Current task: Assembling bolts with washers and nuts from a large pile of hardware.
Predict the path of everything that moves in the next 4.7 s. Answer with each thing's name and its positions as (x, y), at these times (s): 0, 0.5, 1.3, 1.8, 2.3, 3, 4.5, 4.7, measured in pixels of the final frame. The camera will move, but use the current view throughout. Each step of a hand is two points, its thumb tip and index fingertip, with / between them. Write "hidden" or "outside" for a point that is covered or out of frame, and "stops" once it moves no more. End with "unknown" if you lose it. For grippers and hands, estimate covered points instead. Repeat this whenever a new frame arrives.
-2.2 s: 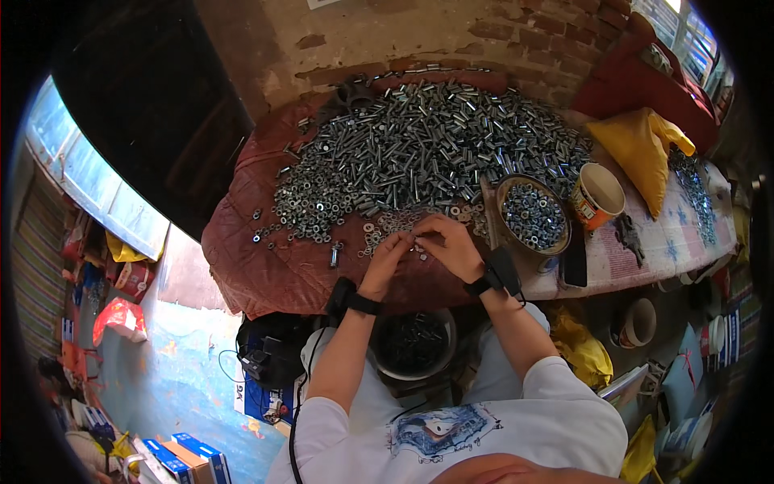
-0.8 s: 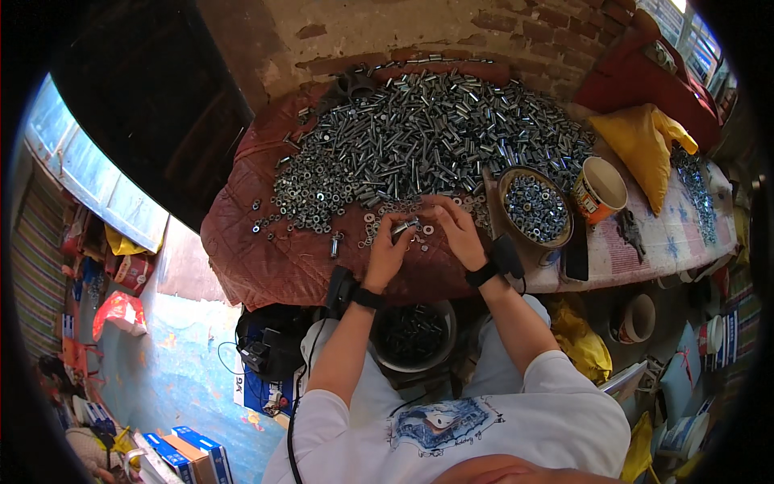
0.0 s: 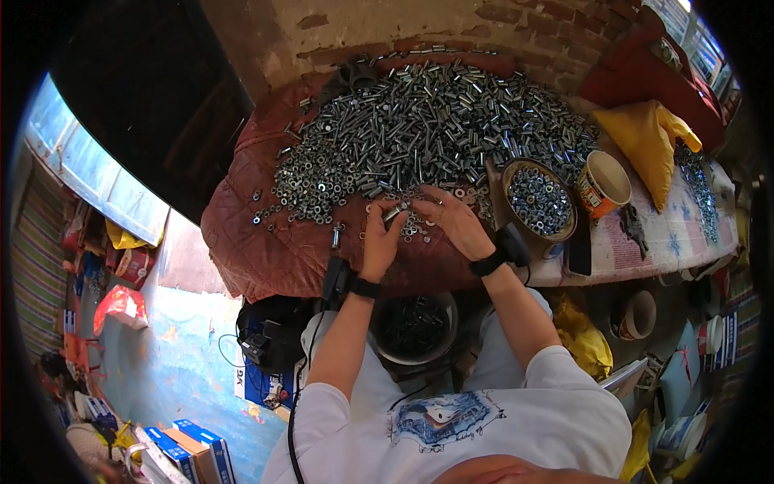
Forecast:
steel expansion bolt: (393, 213) (402, 227) (405, 276) (418, 303) hidden hidden hidden hidden
left hand: (403, 213)/(395, 205) (414, 228)/(406, 220) (427, 285)/(409, 289) (427, 311)/(413, 308) (402, 221)/(414, 229) (408, 230)/(409, 225) stops
right hand: (453, 191)/(428, 186) (435, 210)/(434, 197) (459, 182)/(459, 168) (460, 164)/(466, 164) (417, 235)/(421, 223) (427, 208)/(427, 194) (426, 218)/(422, 210) (423, 219)/(419, 210)

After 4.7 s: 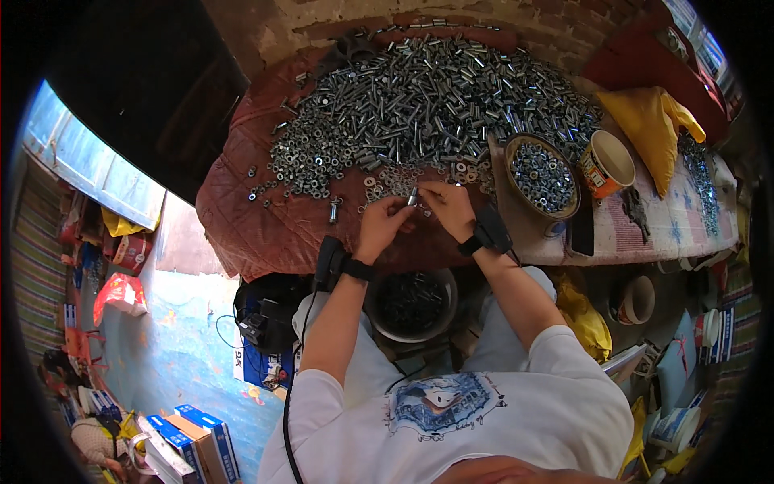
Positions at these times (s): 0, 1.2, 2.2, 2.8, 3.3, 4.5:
steel expansion bolt: (411, 198) (409, 213) (406, 205) (392, 196) (395, 197) (411, 201)
left hand: (410, 208)/(410, 204) (411, 218)/(416, 210) (409, 211)/(411, 203) (395, 199)/(397, 190) (399, 202)/(400, 191) (417, 209)/(412, 194)
right hand: (422, 193)/(418, 183) (433, 193)/(425, 180) (413, 200)/(408, 194) (469, 187)/(463, 180) (520, 170)/(516, 162) (426, 197)/(418, 185)

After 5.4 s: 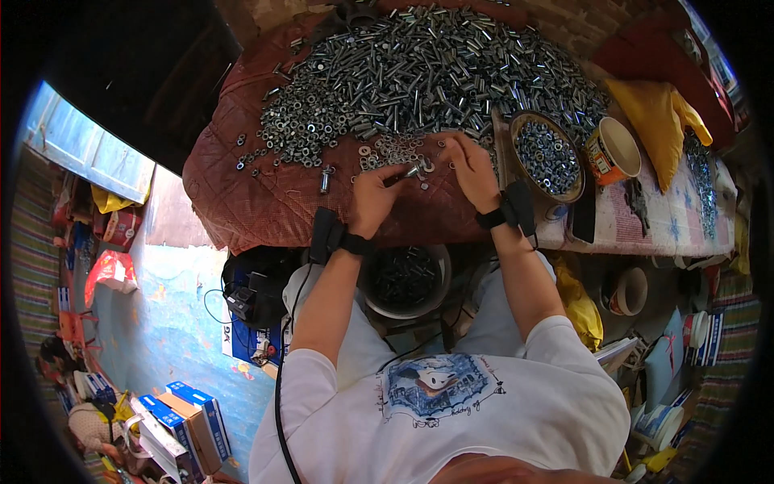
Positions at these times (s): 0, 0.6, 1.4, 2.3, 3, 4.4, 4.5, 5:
steel expansion bolt: hidden hidden hidden hidden hidden (410, 135) (415, 152) (417, 162)
left hand: (410, 182)/(408, 166) (404, 177)/(401, 163) (405, 171)/(398, 160) (403, 182)/(406, 166) (404, 183)/(410, 168) (402, 141)/(396, 135) (406, 157)/(402, 150) (400, 172)/(405, 161)
right hand: (445, 143)/(434, 139) (451, 138)/(437, 131) (450, 138)/(430, 135) (426, 169)/(435, 162) (434, 170)/(431, 160) (475, 146)/(471, 126) (473, 146)/(468, 131) (436, 156)/(440, 143)

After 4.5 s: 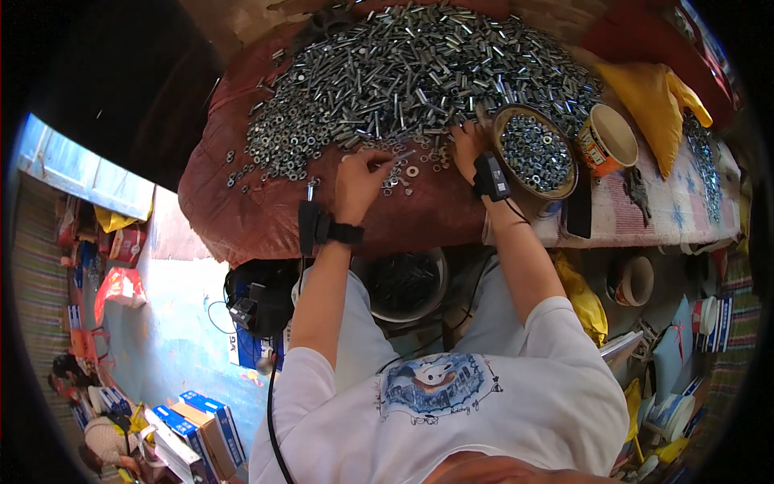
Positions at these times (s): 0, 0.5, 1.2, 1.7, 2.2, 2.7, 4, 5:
steel expansion bolt: (397, 157) (399, 168) (408, 184) (400, 177) (402, 179) (381, 175) (383, 178) (375, 172)
left hand: (388, 163)/(384, 156) (383, 179)/(387, 167) (406, 196)/(405, 177) (401, 191)/(394, 177) (400, 195)/(395, 180) (383, 191)/(379, 179) (382, 191)/(377, 181) (376, 187)/(370, 177)
right hand: (459, 145)/(453, 130) (417, 160)/(421, 146) (398, 187)/(406, 176) (466, 154)/(463, 149) (423, 166)/(423, 160) (408, 168)/(406, 160) (395, 165)/(396, 158) (406, 156)/(406, 150)

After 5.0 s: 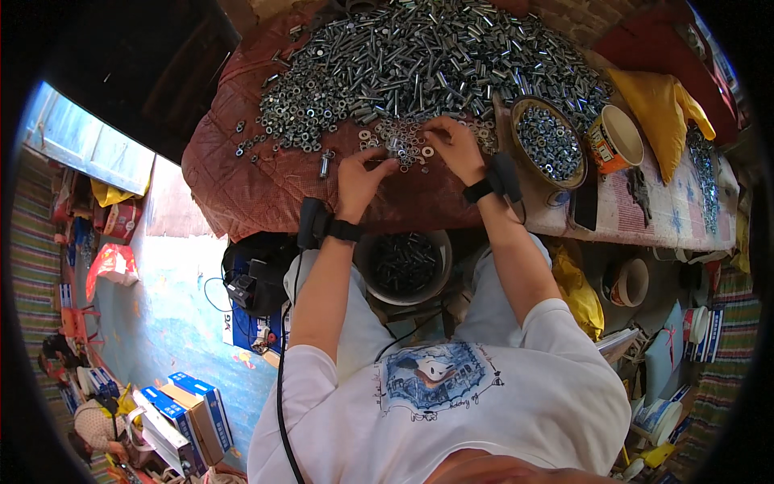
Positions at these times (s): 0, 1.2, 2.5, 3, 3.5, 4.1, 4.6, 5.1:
steel expansion bolt: (393, 149) (348, 140) (409, 164) (407, 161) (399, 153) (397, 153) (406, 159) (404, 169)
left hand: (394, 163)/(387, 154) (353, 156)/(343, 150) (398, 180)/(401, 163) (401, 173)/(403, 156) (395, 166)/(389, 152) (390, 162)/(384, 150) (394, 171)/(395, 157) (400, 177)/(399, 165)
right hand: (425, 136)/(425, 130) (537, 132)/(537, 122) (421, 164)/(421, 151) (438, 134)/(428, 132) (439, 134)/(427, 120) (437, 137)/(426, 130) (415, 165)/(413, 142) (412, 174)/(421, 160)

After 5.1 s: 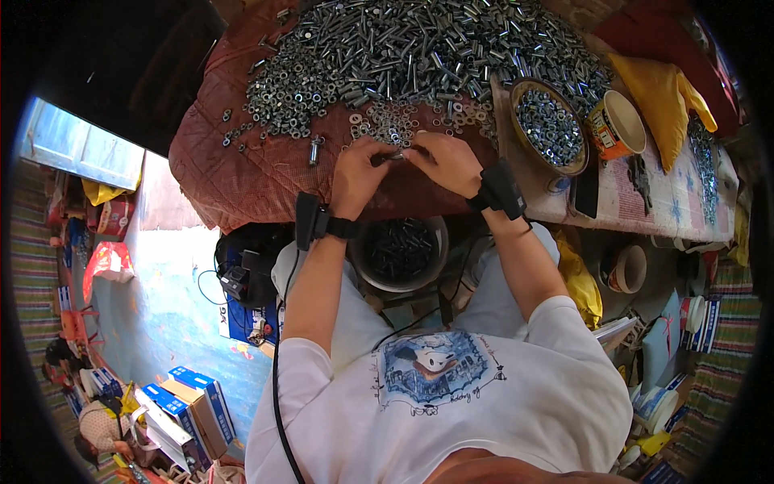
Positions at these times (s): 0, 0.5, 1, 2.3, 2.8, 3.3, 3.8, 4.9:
steel expansion bolt: (397, 154) (400, 158) (395, 176) hidden hidden hidden hidden hidden
steel expansion bolt: hidden hidden hidden (390, 135) (383, 131) (398, 142) (406, 148) (382, 140)
metal bolt sleeve: hidden hidden hidden hidden (429, 103) (422, 135) (421, 146) hidden
left hand: (393, 162)/(392, 150) (390, 168)/(390, 153) (392, 181)/(391, 166) (382, 142)/(384, 133) (373, 143)/(375, 132) (382, 151)/(386, 141) (403, 154)/(403, 141) (382, 149)/(378, 141)
right hand: (405, 159)/(415, 143) (405, 165)/(413, 151) (405, 173)/(415, 167) (411, 130)/(411, 118) (436, 109)/(433, 96) (430, 140)/(419, 128) (410, 153)/(406, 138) (431, 121)/(432, 117)

